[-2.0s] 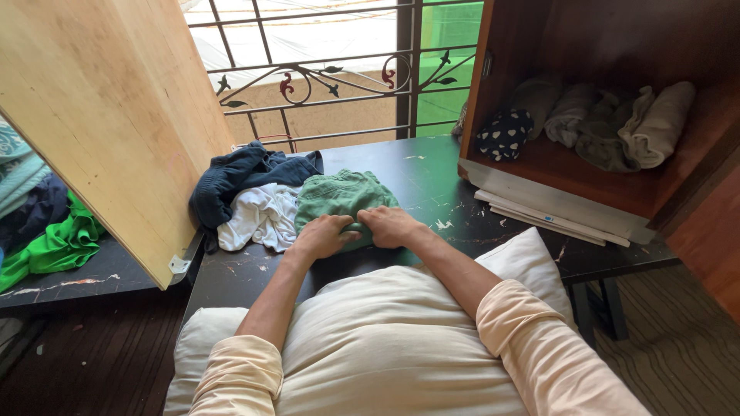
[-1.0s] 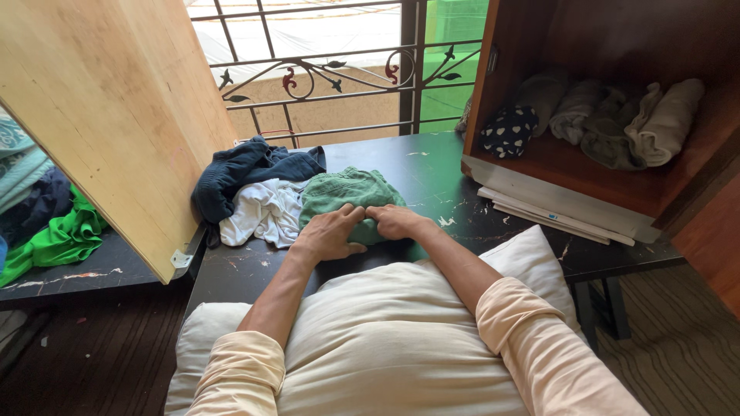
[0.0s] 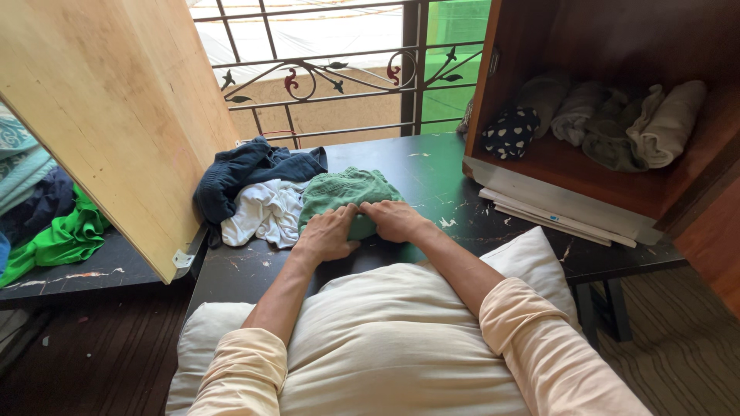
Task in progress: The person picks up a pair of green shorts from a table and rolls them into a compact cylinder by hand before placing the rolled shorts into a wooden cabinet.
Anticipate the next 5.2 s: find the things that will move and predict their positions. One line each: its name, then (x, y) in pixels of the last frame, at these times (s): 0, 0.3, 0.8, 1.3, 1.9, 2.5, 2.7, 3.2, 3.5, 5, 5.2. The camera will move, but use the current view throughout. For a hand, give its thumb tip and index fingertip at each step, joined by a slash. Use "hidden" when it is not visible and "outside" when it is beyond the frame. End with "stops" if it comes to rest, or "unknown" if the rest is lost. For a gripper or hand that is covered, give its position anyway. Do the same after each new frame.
left hand: (358, 243)/(352, 213) (351, 245)/(356, 211) (358, 243)/(352, 219) (348, 245)/(350, 221) (342, 237)/(344, 231) (347, 245)/(359, 209) (351, 242)/(362, 212) (344, 231)/(346, 221) (345, 235)/(349, 221) (350, 244)/(354, 221) (348, 247)/(358, 215)
right hand: (383, 224)/(364, 209) (387, 220)/(369, 210) (388, 233)/(363, 212) (386, 224)/(370, 216) (385, 238)/(361, 216) (387, 224)/(374, 216) (388, 224)/(373, 217) (380, 239)/(360, 209) (378, 232)/(366, 220) stops

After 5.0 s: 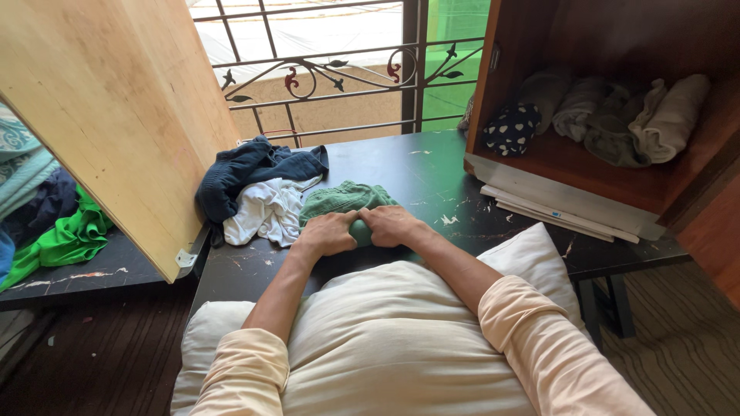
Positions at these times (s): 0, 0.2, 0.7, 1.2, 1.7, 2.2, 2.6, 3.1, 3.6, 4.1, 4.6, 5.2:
green shorts: (351, 210) (356, 210) (359, 212) (351, 212) (351, 213) (365, 212) (358, 214) (357, 216) (364, 217) (364, 220) (360, 224) (367, 219)
left hand: (351, 242)/(355, 220) (349, 246)/(359, 213) (348, 242)/(357, 219) (342, 236)/(344, 221) (341, 239)/(345, 218) (349, 238)/(364, 203) (344, 235)/(346, 216) (336, 244)/(339, 233) (350, 245)/(360, 205) (349, 239)/(349, 224) (340, 249)/(340, 239) (347, 243)/(364, 201)
right hand: (377, 232)/(368, 221) (379, 229)/(371, 220) (393, 241)/(376, 226) (379, 229)/(361, 210) (377, 234)/(365, 216) (394, 235)/(377, 220) (380, 231)/(363, 209) (377, 235)/(361, 214) (387, 226)/(368, 210) (381, 229)/(364, 213) (383, 241)/(356, 209) (389, 222)/(377, 206)

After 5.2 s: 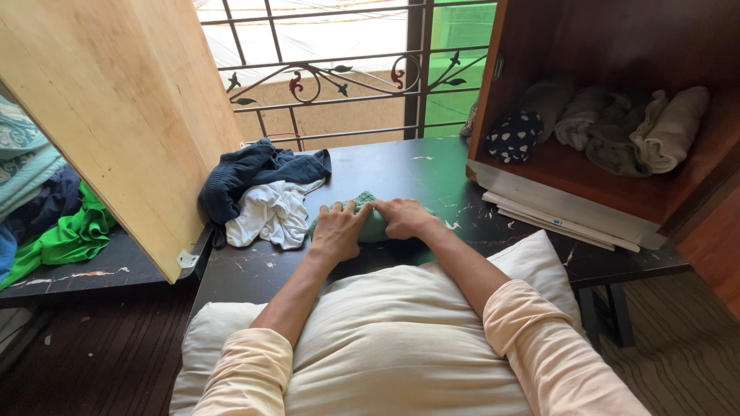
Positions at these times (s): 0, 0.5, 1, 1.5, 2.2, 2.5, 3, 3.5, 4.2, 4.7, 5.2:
left hand: (349, 247)/(367, 205) (343, 243)/(345, 218) (337, 252)/(343, 225) (351, 242)/(369, 203) (340, 251)/(346, 224) (343, 247)/(352, 219) (348, 243)/(366, 209) (341, 253)/(344, 222) (353, 246)/(369, 205) (354, 251)/(349, 216) (354, 251)/(356, 209)
right hand: (392, 226)/(380, 210) (384, 242)/(357, 207) (382, 242)/(364, 215) (390, 235)/(377, 210) (379, 247)/(363, 214) (378, 242)/(369, 216) (389, 243)/(379, 221) (377, 250)/(352, 209) (382, 243)/(377, 215) (375, 250)/(360, 208) (380, 245)/(365, 210)

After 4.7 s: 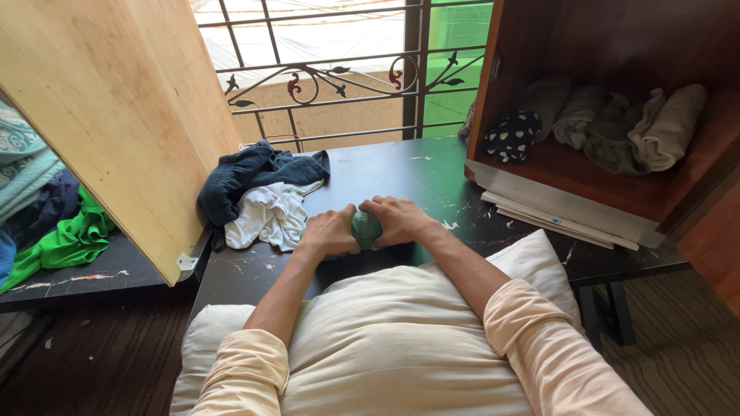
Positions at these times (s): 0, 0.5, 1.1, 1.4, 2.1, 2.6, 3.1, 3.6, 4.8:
left hand: (354, 251)/(349, 217) (354, 252)/(356, 209) (358, 249)/(362, 212) (353, 248)/(350, 217) (353, 251)/(364, 207) (347, 244)/(358, 215) (336, 245)/(346, 220) (342, 242)/(357, 210) (345, 254)/(353, 213)
right hand: (375, 251)/(360, 208) (380, 246)/(365, 211) (384, 250)/(373, 217) (380, 249)/(356, 206) (383, 244)/(376, 220) (385, 248)/(366, 213) (371, 251)/(352, 210) (371, 247)/(366, 215) (363, 243)/(360, 209)

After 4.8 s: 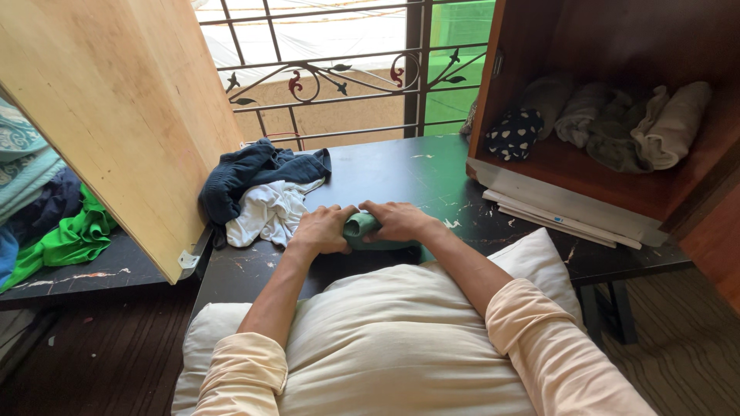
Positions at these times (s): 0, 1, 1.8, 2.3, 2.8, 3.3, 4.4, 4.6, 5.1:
green shorts: (361, 229) (356, 226) (355, 215) (344, 213) (340, 217) (341, 210) (336, 209) (335, 212) (329, 211)
left hand: (346, 254)/(354, 213) (349, 247)/(347, 205) (335, 183)/(327, 178) (329, 182)/(301, 183) (313, 176)/(311, 175) (307, 174)/(322, 172) (299, 172)/(308, 170) (293, 173)/(311, 172) (284, 176)/(309, 172)
right hand: (364, 243)/(361, 209) (365, 237)/(353, 206) (356, 214)/(355, 205) (340, 245)/(357, 187) (346, 242)/(343, 194) (344, 231)/(352, 196) (340, 234)/(344, 190) (334, 236)/(338, 195) (331, 246)/(336, 194)

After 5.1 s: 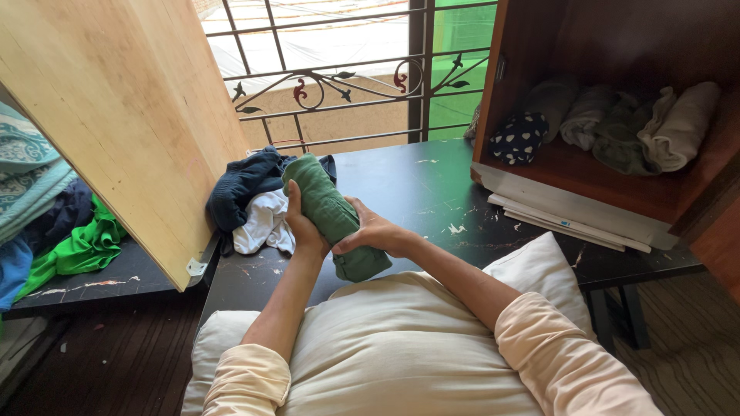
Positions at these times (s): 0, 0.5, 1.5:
green shorts: (334, 217) (345, 208) (350, 207)
left hand: (289, 183)/(314, 178) (308, 179)/(316, 179) (325, 179)/(327, 172)
right hand: (336, 251)/(340, 199) (343, 235)/(355, 194) (354, 194)/(356, 194)

